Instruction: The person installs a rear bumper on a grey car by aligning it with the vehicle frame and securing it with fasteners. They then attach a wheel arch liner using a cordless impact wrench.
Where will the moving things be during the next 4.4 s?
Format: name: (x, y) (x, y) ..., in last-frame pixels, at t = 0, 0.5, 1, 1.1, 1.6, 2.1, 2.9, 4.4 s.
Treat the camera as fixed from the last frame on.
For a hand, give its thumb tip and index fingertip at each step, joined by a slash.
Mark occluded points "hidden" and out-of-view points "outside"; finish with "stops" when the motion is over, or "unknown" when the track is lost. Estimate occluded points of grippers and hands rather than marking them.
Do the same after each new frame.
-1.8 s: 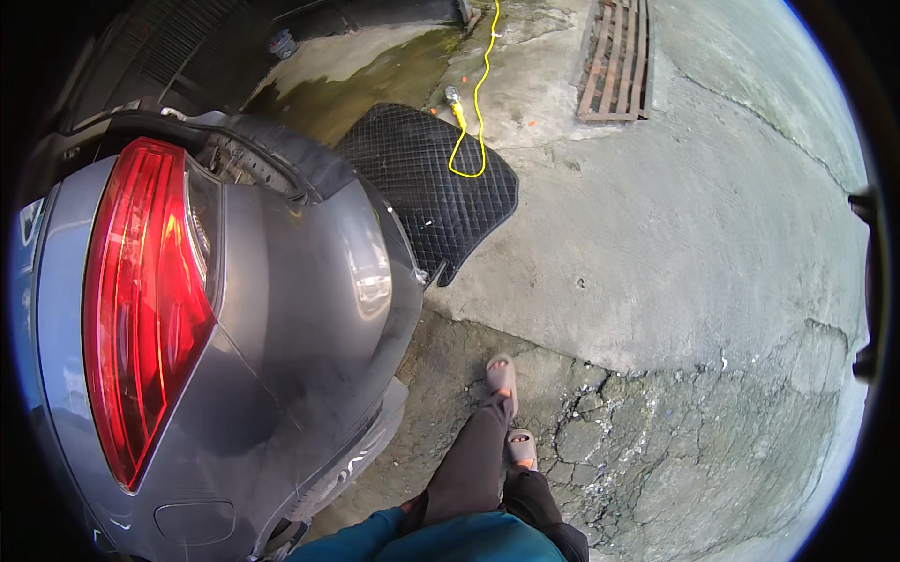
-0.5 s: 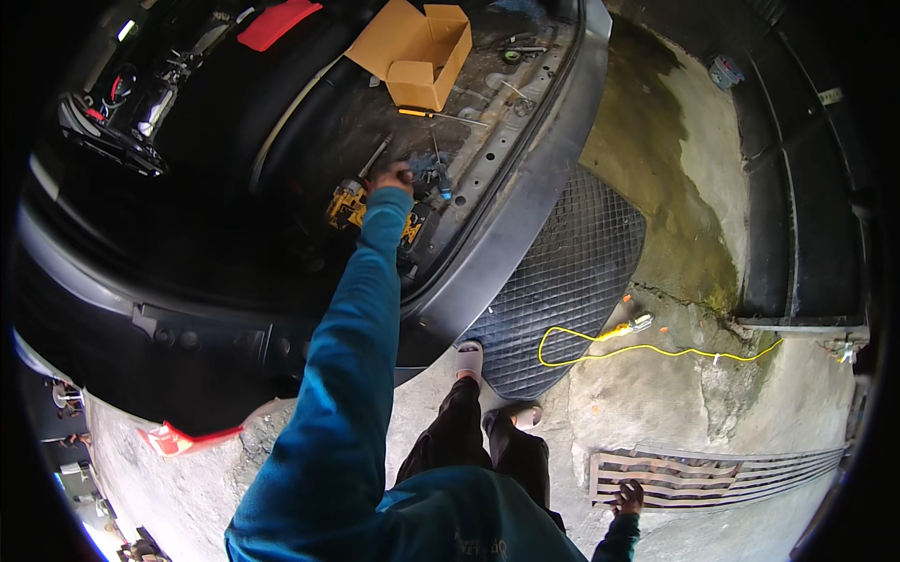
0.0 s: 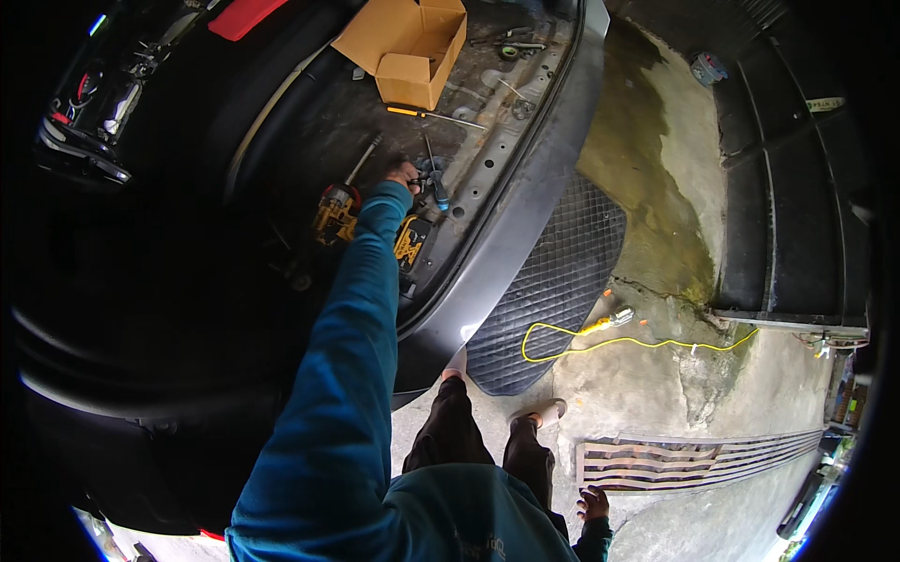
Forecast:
yellow and black cordless impact wrench: (339, 218) (339, 218) (339, 218) (339, 218) (339, 218) (339, 218) (432, 259) (688, 505)
chrome extension bar with socket: (364, 157) (364, 157) (364, 157) (364, 157) (364, 157) (364, 157) (405, 110) (717, 394)
handful of small screws: hidden hidden hidden hidden (407, 174) hidden hidden (391, 231)
left hand: (407, 187)/(413, 174) (414, 187)/(417, 175) (397, 139)/(404, 152) (386, 144)/(395, 155) (407, 164)/(420, 166) (510, 333)/(511, 354) (448, 423)/(458, 422) (381, 220)/(387, 211)
right hand: (585, 495)/(590, 487) (581, 499)/(584, 493) (592, 498)/(595, 491) (589, 498)/(592, 490) (585, 482)/(587, 475) (572, 358)/(578, 343) (455, 264)/(465, 212) (679, 506)/(682, 480)

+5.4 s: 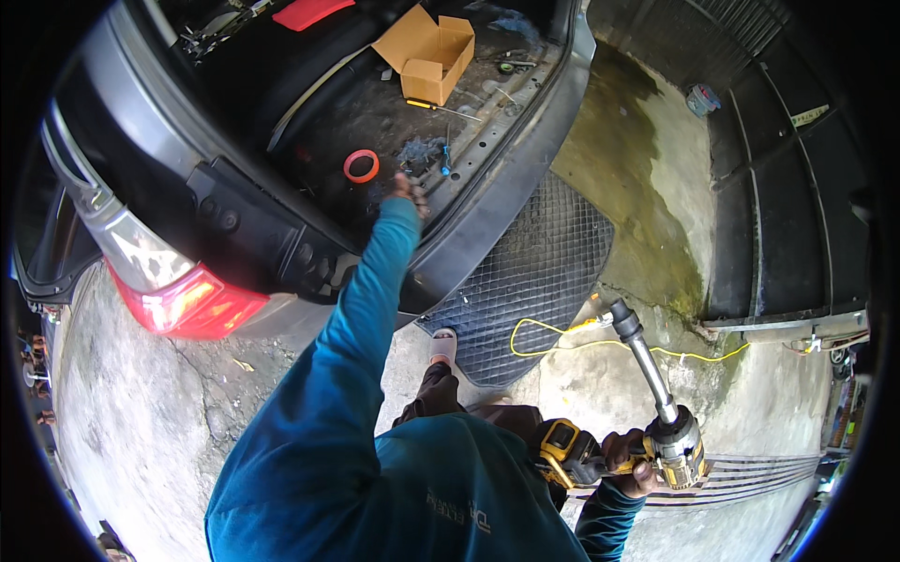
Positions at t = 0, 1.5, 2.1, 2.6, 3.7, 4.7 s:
yellow and black cordless impact wrench: (650, 452) (116, 355) (115, 272) (155, 319) (186, 310) (177, 271)
chrome extension bar with socket: (644, 360) (144, 342) (103, 266) (163, 282) (223, 306) (223, 273)
handful of small screws: hidden (136, 392) (135, 268) hidden (185, 273) hidden
left hand: (399, 172)/(413, 182) (132, 396)/(134, 389) (133, 270)/(136, 265) (196, 253)/(201, 251) (184, 273)/(187, 275) (192, 265)/(198, 273)
right hand: (644, 471)/(630, 444) (151, 364)/(141, 351) (123, 292)/(125, 260) (157, 323)/(173, 315) (201, 313)/(210, 313) (209, 279)/(197, 279)

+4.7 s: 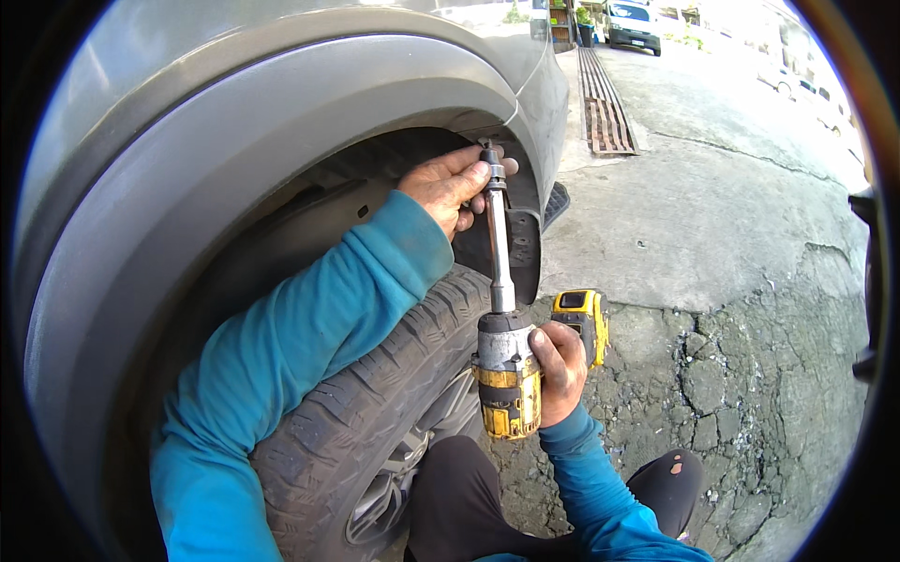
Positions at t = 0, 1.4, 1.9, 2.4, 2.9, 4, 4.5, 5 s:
yellow and black cordless impact wrench: (515, 372) (500, 356) (500, 351) (543, 380) (588, 396) (554, 390) (545, 377) (531, 375)
chrome extension bar with socket: (498, 232) (500, 219) (486, 219) (514, 271) (524, 304) (526, 287) (529, 279) (527, 279)
handful of small screws: hidden (461, 224) (480, 228) (496, 231) (502, 236) hidden hidden hidden
left hand: (482, 164)/(501, 155) (470, 166)/(497, 196) (487, 143)/(497, 162) (509, 243)/(518, 225) (507, 219)/(514, 237) (518, 218)/(519, 230) (523, 221)/(526, 234) (528, 218)/(528, 234)
right hand: (521, 358)/(529, 333) (500, 344)/(517, 315) (497, 353)/(505, 321) (524, 374)/(552, 337) (597, 355)/(578, 358) (558, 381)/(564, 368) (532, 373)/(567, 345) (526, 371)/(553, 349)

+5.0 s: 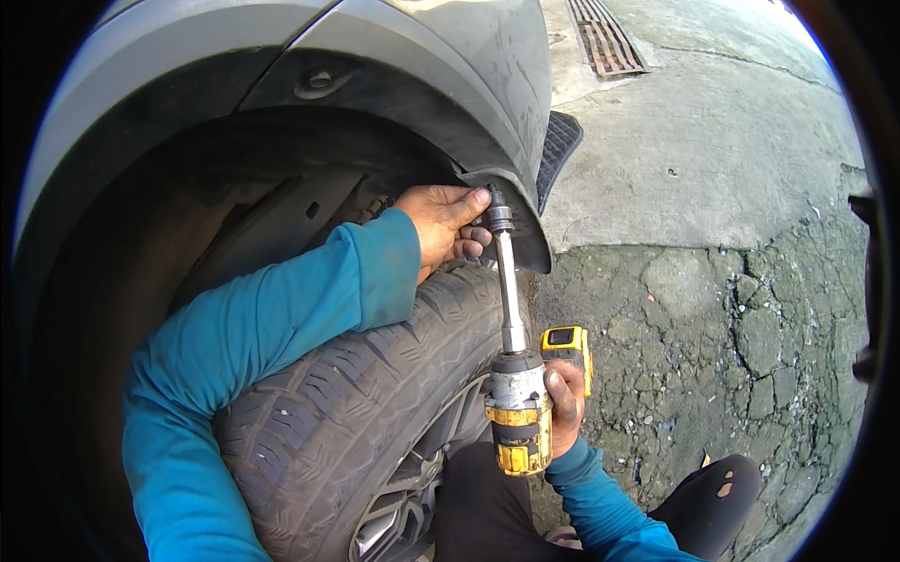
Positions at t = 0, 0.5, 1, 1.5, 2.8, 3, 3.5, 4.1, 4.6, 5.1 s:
yellow and black cordless impact wrench: (523, 407) (511, 409) (499, 411) (506, 411) (514, 408) (511, 410) (516, 411) (495, 429) (552, 429) (519, 409)
chrome extension bar with socket: (508, 274) (492, 269) (479, 274) (487, 268) (490, 269) (489, 269) (498, 271) (493, 309) (515, 296) (496, 270)
left hand: (486, 193)/(494, 214) (451, 197)/(486, 164) (466, 170)/(516, 155) (477, 166)/(521, 152) (483, 230)/(438, 235) (490, 176)/(494, 223) (495, 182)/(496, 226) (518, 235)/(513, 270) (471, 216)/(482, 232) (480, 187)/(493, 229)
right hand: (523, 393)/(546, 379) (510, 400)/(534, 369) (498, 404)/(516, 372) (500, 400)/(532, 366) (512, 403)/(529, 363) (511, 406)/(527, 367) (527, 405)/(532, 367) (497, 430)/(500, 415) (561, 423)/(567, 381) (513, 399)/(535, 365)

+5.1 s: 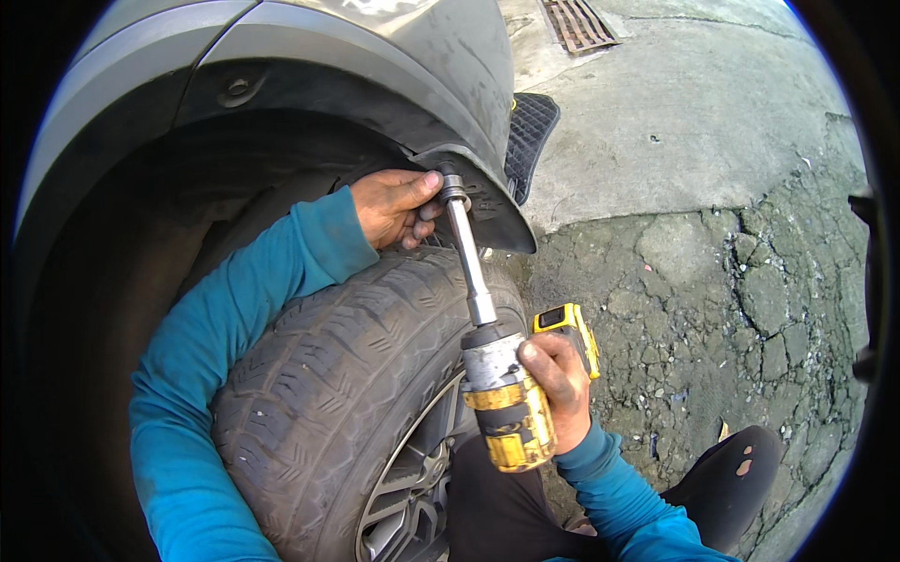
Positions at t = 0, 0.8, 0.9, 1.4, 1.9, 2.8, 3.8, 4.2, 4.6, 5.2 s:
yellow and black cordless impact wrench: (509, 395) (485, 393) (486, 393) (488, 397) (494, 394) (484, 396) (477, 398) (507, 399) (620, 370) (684, 399)
chrome extension bar with socket: (467, 250) (458, 249) (458, 249) (460, 247) (461, 247) (457, 247) (455, 248) (467, 250) (486, 260) (520, 315)
left hand: (438, 167)/(461, 209) (420, 166)/(478, 121) (419, 167)/(479, 120) (428, 154)/(480, 118) (418, 158)/(484, 121) (417, 157)/(480, 121) (421, 152)/(483, 116) (441, 157)/(474, 134) (455, 213)/(458, 201) (483, 269)/(487, 254)
right hand: (504, 385)/(517, 345) (489, 387)/(500, 348) (489, 387)/(500, 349) (477, 390)/(512, 345) (485, 385)/(512, 343) (469, 393)/(510, 347) (476, 392)/(493, 352) (493, 389)/(530, 354) (573, 379)/(588, 345) (659, 429)/(662, 357)

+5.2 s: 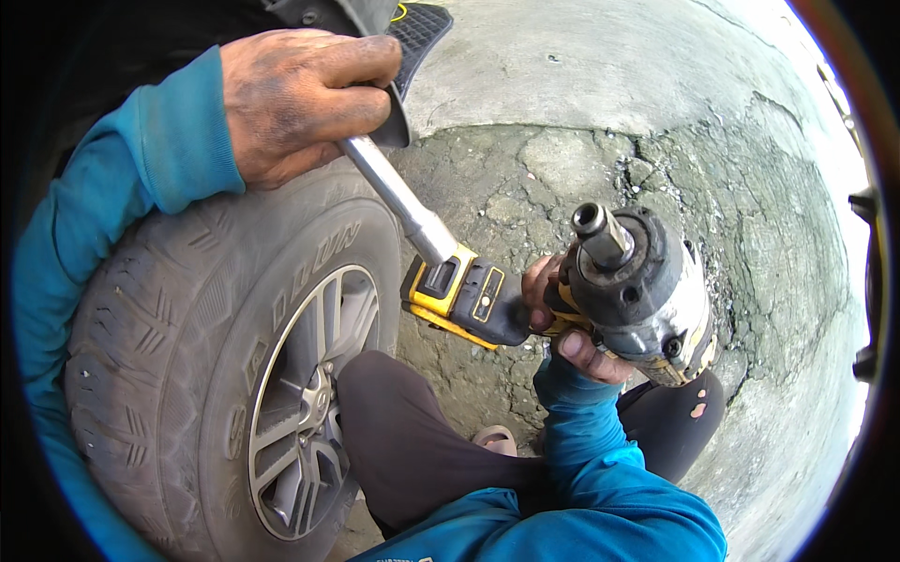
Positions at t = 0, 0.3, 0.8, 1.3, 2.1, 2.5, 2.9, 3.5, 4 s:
yellow and black cordless impact wrench: (612, 298) (664, 310) (775, 308) (729, 276) (642, 255) (638, 295) (654, 269) (831, 247) hidden
chrome extension bar with socket: (391, 190) (380, 305) (373, 323) (334, 421) (319, 162) (325, 198) (295, 220) (289, 169) hidden
left hand: (342, 133)/(349, 110) (332, 243)/(374, 212) (396, 312)/(549, 168) (359, 283)/(485, 174) (337, 160)/(406, 57) (342, 193)/(428, 89) (323, 219)/(399, 101) (309, 142)/(304, 139) unknown
right hand: (586, 333)/(576, 248) (606, 375)/(614, 264) (768, 355)/(781, 203) (733, 322)/(726, 211) (623, 259)/(602, 194) (614, 267)/(564, 219) (651, 230)/(594, 193) (838, 265)/(810, 238) unknown

